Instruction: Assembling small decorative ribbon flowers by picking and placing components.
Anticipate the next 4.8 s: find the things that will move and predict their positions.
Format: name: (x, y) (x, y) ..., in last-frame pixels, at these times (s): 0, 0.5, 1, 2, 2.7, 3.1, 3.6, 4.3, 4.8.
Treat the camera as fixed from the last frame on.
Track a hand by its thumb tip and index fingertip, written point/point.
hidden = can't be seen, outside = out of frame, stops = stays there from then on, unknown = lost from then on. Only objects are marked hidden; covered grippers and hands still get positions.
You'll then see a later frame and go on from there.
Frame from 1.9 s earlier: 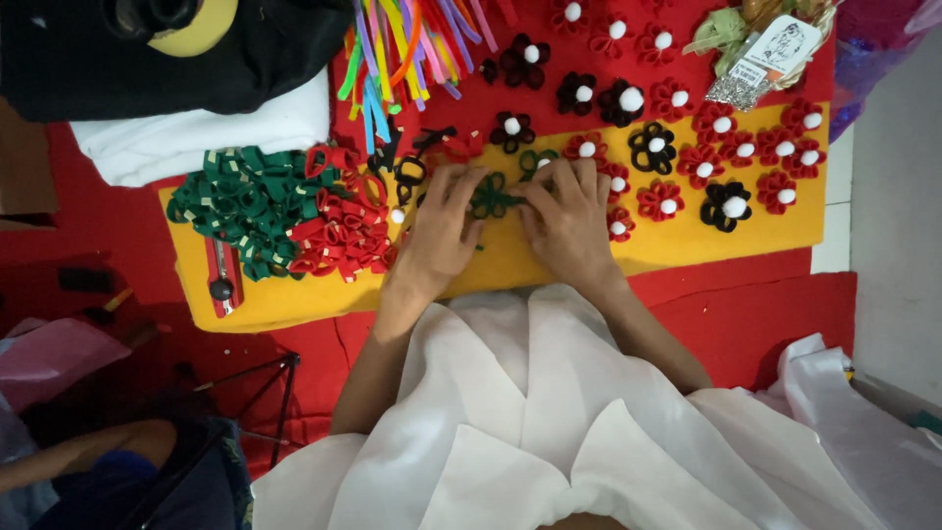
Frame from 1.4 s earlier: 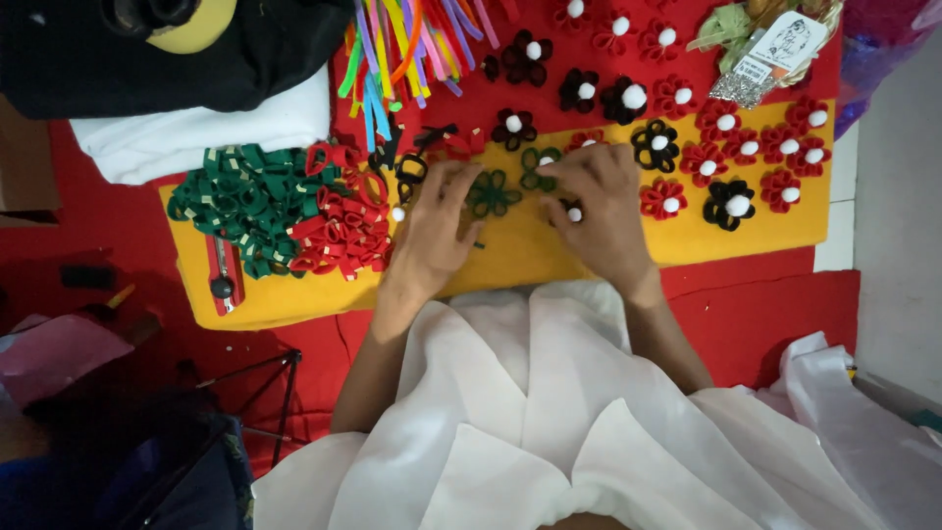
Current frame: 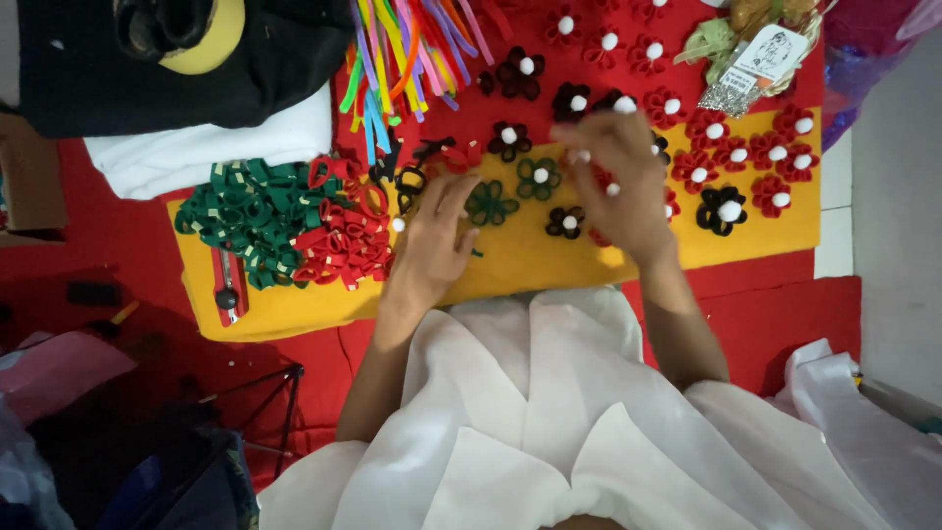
left hand: (471, 227)/(479, 177) (474, 238)/(471, 193) (471, 226)/(468, 183) (473, 225)/(473, 171) (487, 229)/(483, 173) (480, 227)/(483, 174) (459, 238)/(456, 217) (422, 223)/(419, 194) (444, 231)/(439, 207)

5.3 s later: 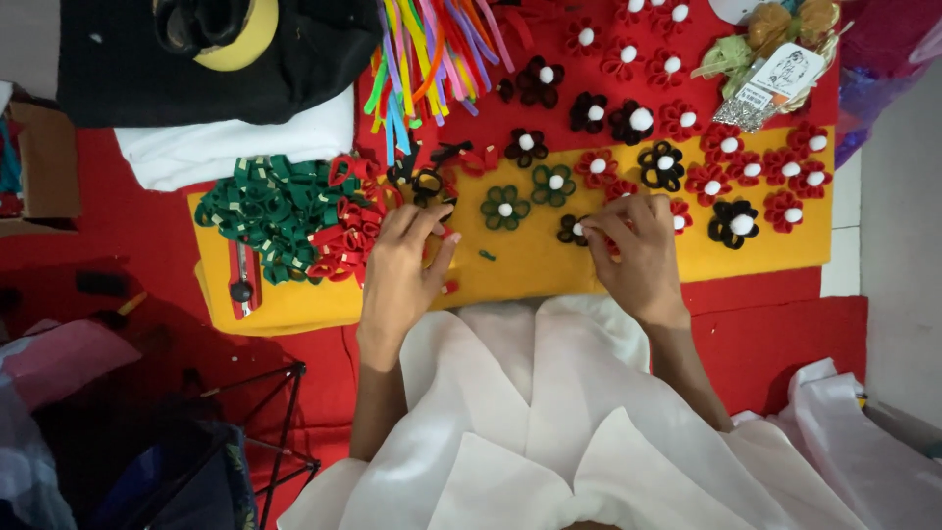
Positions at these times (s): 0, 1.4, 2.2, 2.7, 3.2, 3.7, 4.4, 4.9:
small black ribbon flower: (589, 113) (589, 113) (588, 118) (585, 110) (584, 97) stops
right hand: (591, 224)/(586, 222) (591, 134)/(587, 91) (585, 139)/(588, 88) (588, 118)/(576, 94) (590, 112)/(577, 70) (673, 89)/(671, 43) (673, 85)/(678, 40) (626, 150)/(617, 106)

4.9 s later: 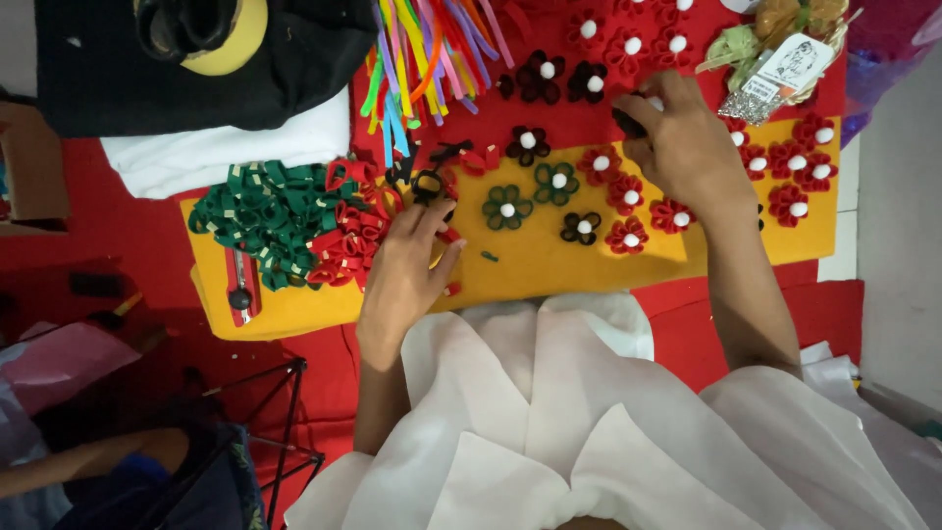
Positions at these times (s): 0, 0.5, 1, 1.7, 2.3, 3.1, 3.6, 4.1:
black flower with large pom-pom: (630, 119) (629, 122) (633, 95) stops
red ribbon flower: (686, 115) (686, 115) (686, 115) (686, 115) (684, 106) (678, 94) stops
right hand: (631, 143)/(621, 97) (627, 141)/(614, 101) (630, 116)/(618, 74) (702, 134)/(695, 90) (678, 126)/(668, 86) (750, 152)/(752, 115) (706, 152)/(724, 112) (710, 140)/(723, 102)

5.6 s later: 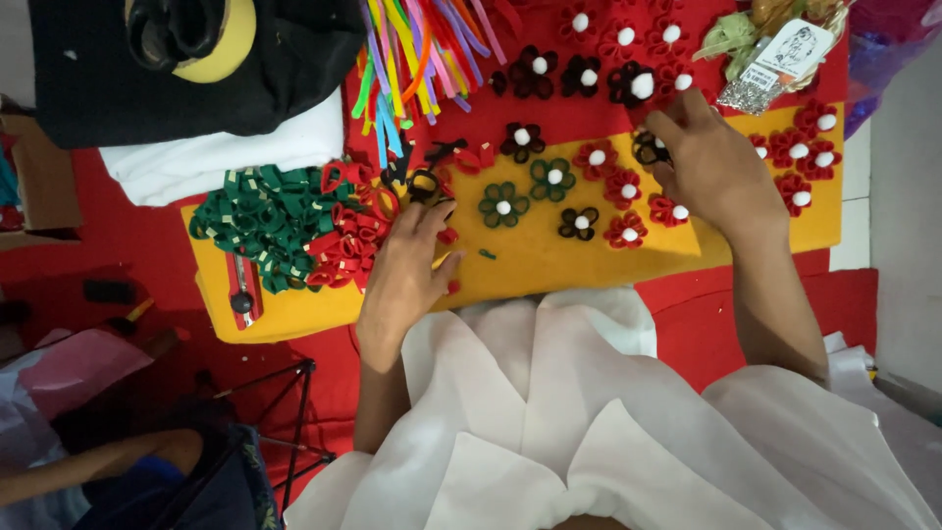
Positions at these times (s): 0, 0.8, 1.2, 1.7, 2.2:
red ribbon flower: (596, 159) (588, 162) (593, 132) (590, 119) (590, 119)
right hand: (653, 169)/(651, 122) (596, 187)/(584, 158) (599, 149)/(585, 121) (565, 155)/(554, 116) (524, 160)/(511, 136)

